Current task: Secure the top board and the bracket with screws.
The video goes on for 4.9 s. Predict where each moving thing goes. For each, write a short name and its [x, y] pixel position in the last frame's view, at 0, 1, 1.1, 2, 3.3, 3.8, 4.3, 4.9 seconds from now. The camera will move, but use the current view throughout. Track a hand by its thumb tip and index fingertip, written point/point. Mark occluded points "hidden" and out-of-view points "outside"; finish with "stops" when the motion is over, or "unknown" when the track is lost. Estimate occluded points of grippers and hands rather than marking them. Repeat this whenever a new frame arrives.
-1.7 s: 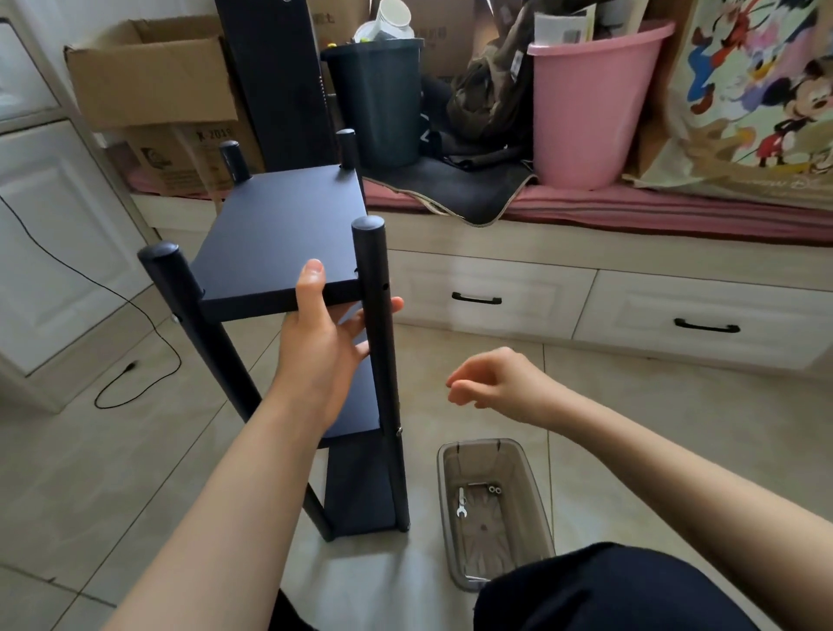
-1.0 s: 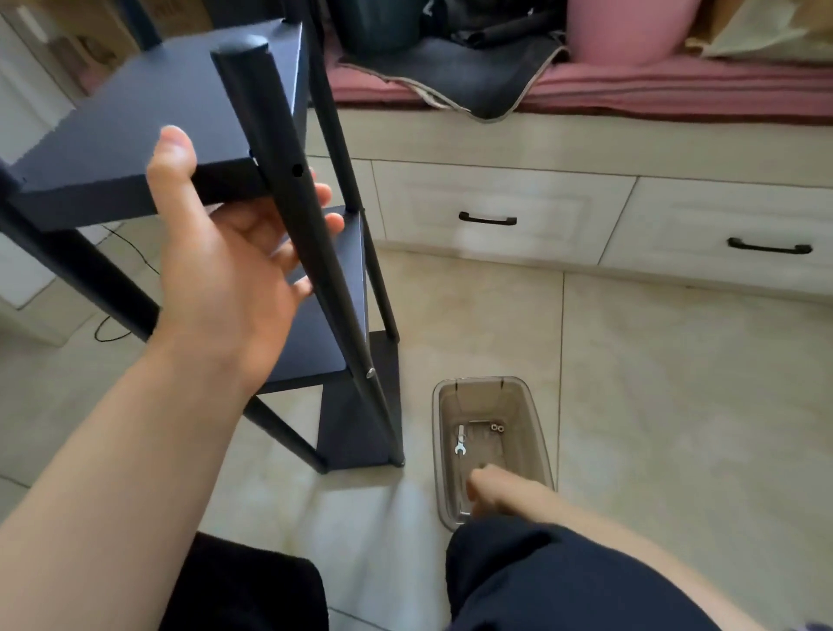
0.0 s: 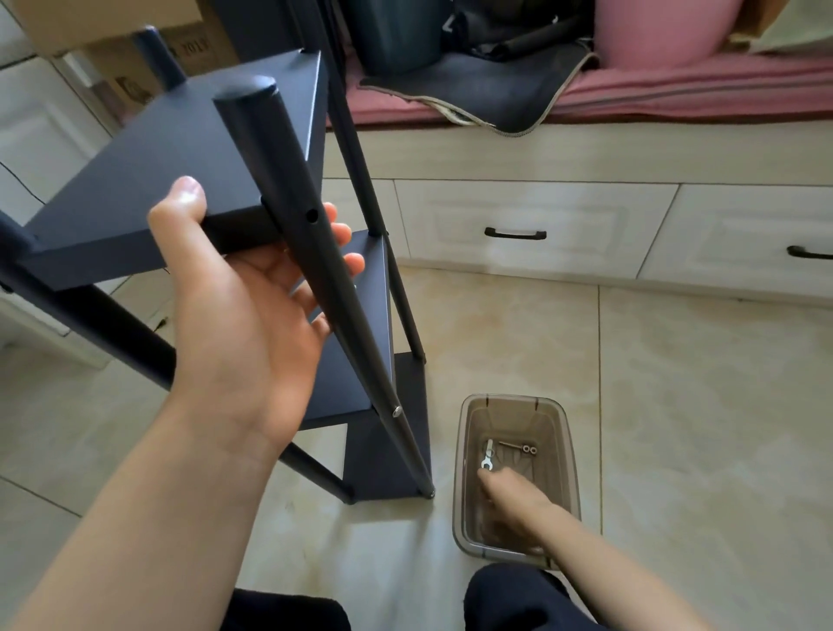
left hand: [188, 195]/[315, 215] [215, 190]/[313, 218] [216, 189]/[302, 212] [227, 199]/[249, 182] [225, 198]/[234, 183] [223, 203]/[238, 189] [224, 194]/[252, 182] [225, 200]/[248, 185]
right hand: [496, 500]/[486, 482] [374, 211]/[379, 222] [361, 200]/[369, 218] [330, 239]/[350, 249] [317, 231]/[321, 218] [326, 224]/[318, 229] [303, 221]/[325, 218] [325, 223]/[310, 222]

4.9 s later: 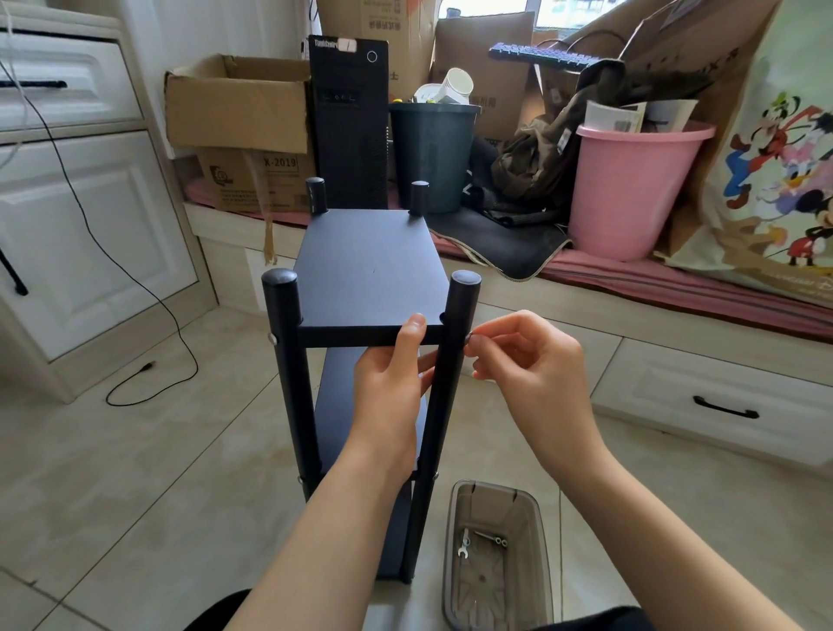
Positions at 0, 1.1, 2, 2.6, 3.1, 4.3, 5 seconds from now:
black three-tier shelf rack: [374, 375] [374, 375] [374, 375] [374, 375] [374, 375] [359, 383] [243, 392]
silver screw: [469, 340] [448, 338] [445, 336] [444, 334] [448, 334] hidden hidden
left hand: [417, 317]/[432, 312] [444, 367]/[417, 305] [448, 328]/[410, 305] [453, 319]/[412, 307] [455, 322]/[416, 312] [455, 332]/[418, 270] [208, 295]/[208, 287]
right hand: [473, 341]/[473, 341] [447, 335]/[447, 330] [484, 494]/[492, 510] [493, 526]/[484, 534] [494, 529]/[490, 542] [457, 370]/[444, 377] [287, 372]/[282, 392]

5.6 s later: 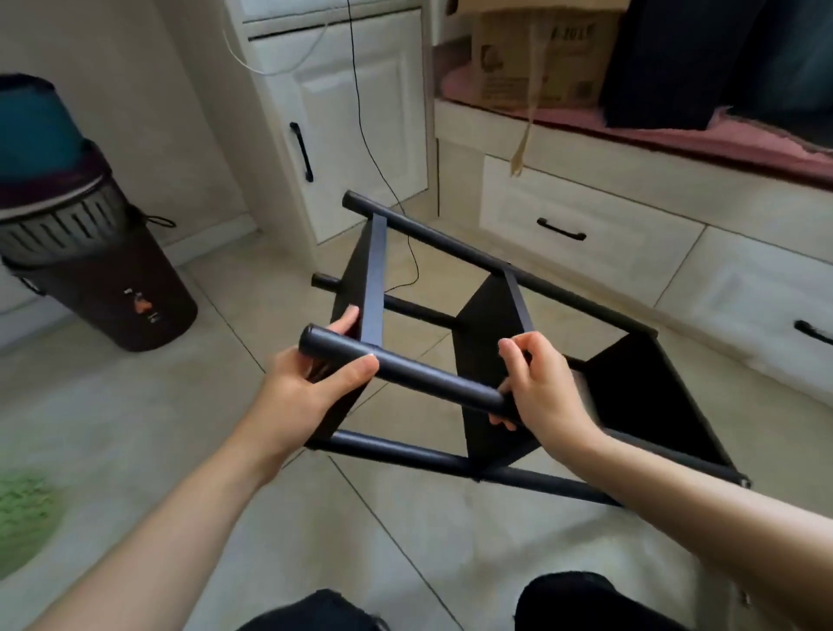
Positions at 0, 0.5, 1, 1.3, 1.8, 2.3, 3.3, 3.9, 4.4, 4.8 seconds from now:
black three-tier shelf rack: [501, 364] [493, 414] [498, 416] [500, 415] [500, 411] [504, 417] stops
silver screw: hidden [357, 476] [367, 506] [368, 509] [368, 502] [365, 513] stops
small silver nut: hidden hidden hidden hidden [402, 465] [383, 502] hidden hidden hidden hidden
left hand: [382, 361]/[364, 306] [361, 489]/[353, 433] [365, 513]/[359, 456] [368, 520]/[364, 453] [372, 508]/[387, 436] [370, 515]/[382, 465] stops
right hand: [499, 341]/[500, 352] [462, 421]/[469, 426] [459, 445]/[470, 455] [452, 458]/[467, 463] [400, 467]/[401, 459] [388, 491]/[385, 495] [368, 491]/[370, 492] stops

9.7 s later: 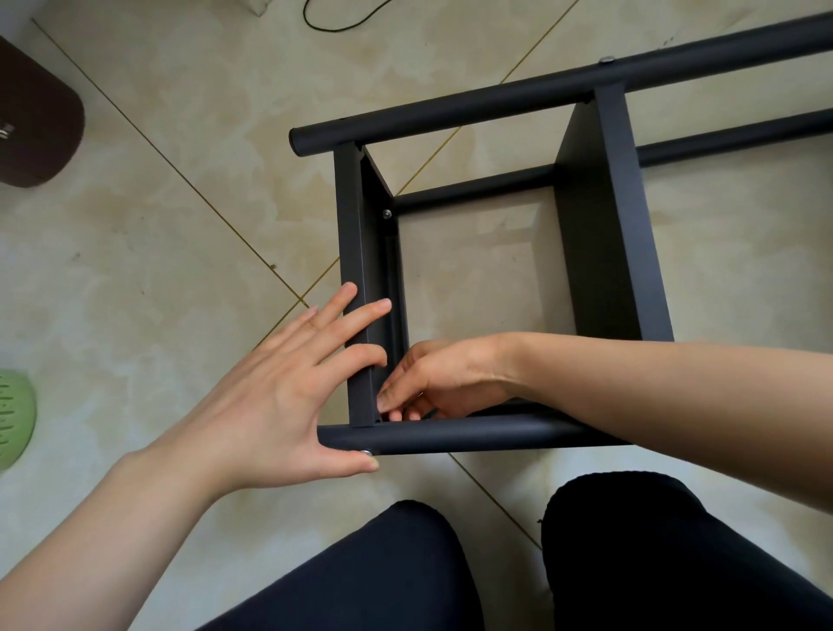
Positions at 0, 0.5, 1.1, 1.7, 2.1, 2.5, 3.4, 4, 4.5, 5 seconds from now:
black three-tier shelf rack: [609, 250] [609, 251] [609, 254] [610, 243] [617, 260] [628, 257] outside hidden hidden hidden
left hand: [381, 467]/[386, 365] [384, 471]/[386, 369] [385, 474]/[389, 374] [378, 454]/[389, 356] [377, 451]/[313, 356] [378, 407]/[377, 386] unknown
right hand: [375, 413]/[383, 417] [375, 412]/[382, 419] [375, 415]/[382, 422] [425, 402]/[421, 406] [537, 440]/[500, 400] [591, 435]/[512, 378] outside unknown

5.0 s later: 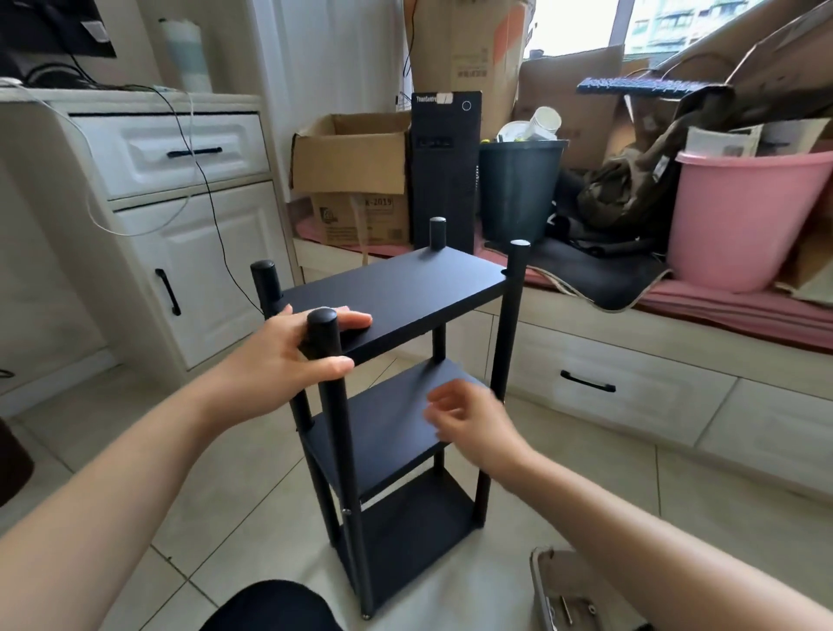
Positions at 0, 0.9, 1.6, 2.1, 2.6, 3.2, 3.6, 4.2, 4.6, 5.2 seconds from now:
black three-tier shelf rack: [397, 416] [395, 417] [380, 436] [374, 438] [378, 433] [382, 416] stops
translucent gray plastic bin: [583, 595] [583, 595] [583, 595] [583, 595] [583, 595] [583, 595] [583, 595] [581, 572] [538, 569] [538, 569]
left hand: [351, 360]/[374, 318] [430, 358]/[454, 286] [435, 359]/[462, 317] [423, 357]/[452, 325] [448, 396]/[461, 334] [516, 391]/[466, 326] [510, 381]/[468, 322] [520, 384]/[473, 323] [523, 384]/[476, 324] [502, 385]/[476, 324]
right hand: [424, 408]/[426, 400] [507, 336]/[505, 327] [463, 410]/[474, 412] [447, 407]/[467, 408] [449, 443]/[455, 415] [553, 511]/[546, 508] [556, 610]/[576, 629] [523, 574]/[531, 549] [525, 542]/[529, 556] [539, 554]/[530, 551]

